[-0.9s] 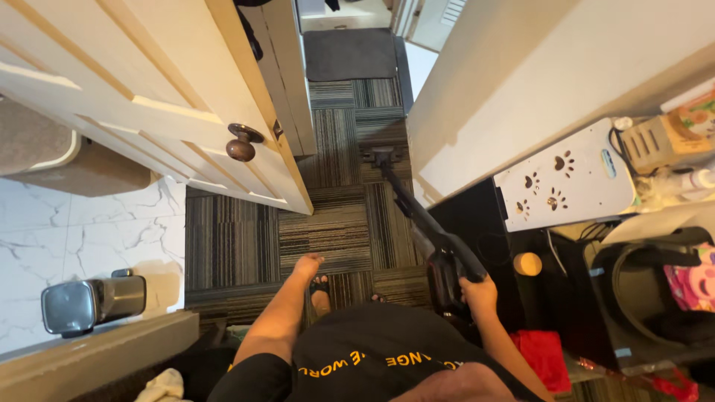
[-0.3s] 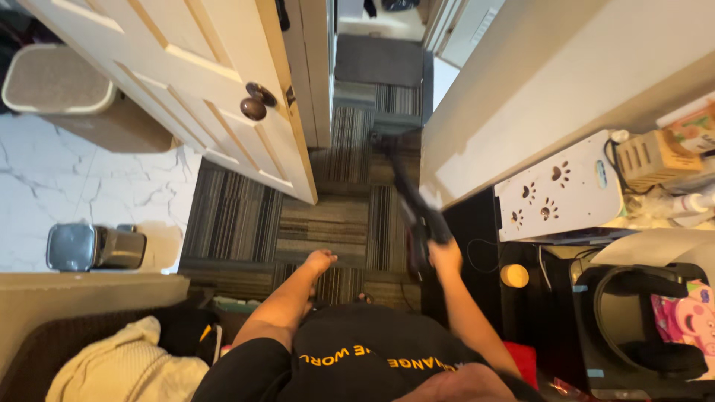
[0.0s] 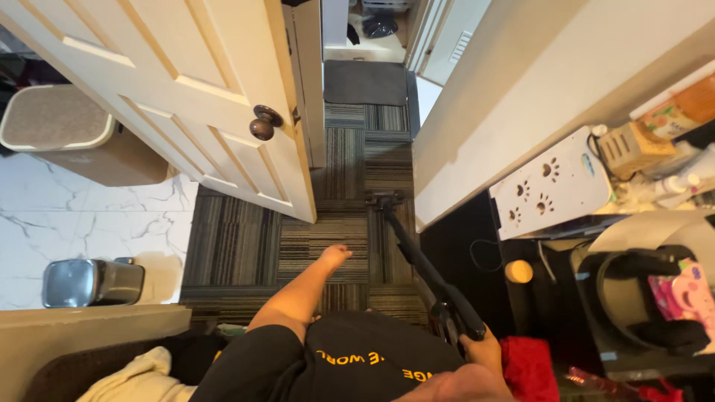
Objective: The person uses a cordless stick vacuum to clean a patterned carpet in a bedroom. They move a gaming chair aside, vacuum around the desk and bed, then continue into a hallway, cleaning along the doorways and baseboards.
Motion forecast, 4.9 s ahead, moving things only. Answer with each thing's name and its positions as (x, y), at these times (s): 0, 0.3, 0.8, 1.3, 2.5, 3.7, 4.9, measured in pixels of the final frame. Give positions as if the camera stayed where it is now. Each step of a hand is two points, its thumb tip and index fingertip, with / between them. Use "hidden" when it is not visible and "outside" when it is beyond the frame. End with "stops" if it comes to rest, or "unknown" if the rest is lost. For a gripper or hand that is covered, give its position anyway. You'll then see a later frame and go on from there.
black cordless stick vacuum: (430, 275) (404, 237) (388, 240) (380, 234) (325, 222) (338, 214) (354, 207)
white paneled door with dark knob: (195, 95) (195, 95) (195, 95) (185, 89) (124, 212) (120, 251) (120, 251)
left hand: (356, 250)/(351, 248) (344, 238)/(339, 238) (285, 145)/(262, 133) (263, 110)/(248, 96) (48, 219)/(49, 214) (251, 335)/(265, 337) (285, 340)/(299, 346)
right hand: (460, 329)/(466, 313) (417, 280)/(423, 272) (408, 290)/(412, 273) (397, 277)/(406, 258) (358, 255)/(355, 237) (387, 220)/(380, 208) (401, 208)/(391, 195)

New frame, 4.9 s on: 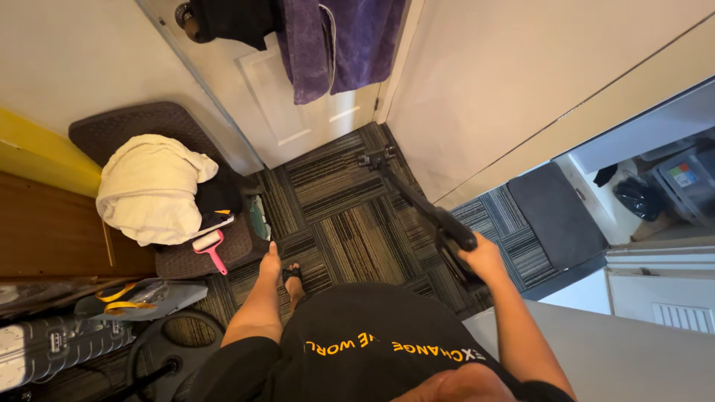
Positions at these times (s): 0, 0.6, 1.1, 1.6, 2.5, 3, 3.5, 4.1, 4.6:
black cordless stick vacuum: (427, 210) (429, 209) (403, 219) (407, 236) (425, 239) (495, 261) (446, 236) (417, 236) (358, 235)
left hand: (274, 235)/(276, 247) (290, 213)/(295, 229) (305, 198)/(313, 210) (271, 206)/(279, 217) (292, 230)/(296, 239) (294, 245)/(303, 256) (335, 214)/(337, 225) (290, 200)/(296, 212) (277, 195)/(285, 208)
right hand: (459, 251)/(462, 233) (466, 253)/(470, 235) (411, 261)/(425, 247) (413, 295)/(429, 281) (447, 283)/(458, 266) (557, 294)/(563, 282) (473, 281)/(480, 273) (427, 289)/(441, 271) (364, 297)/(377, 280)

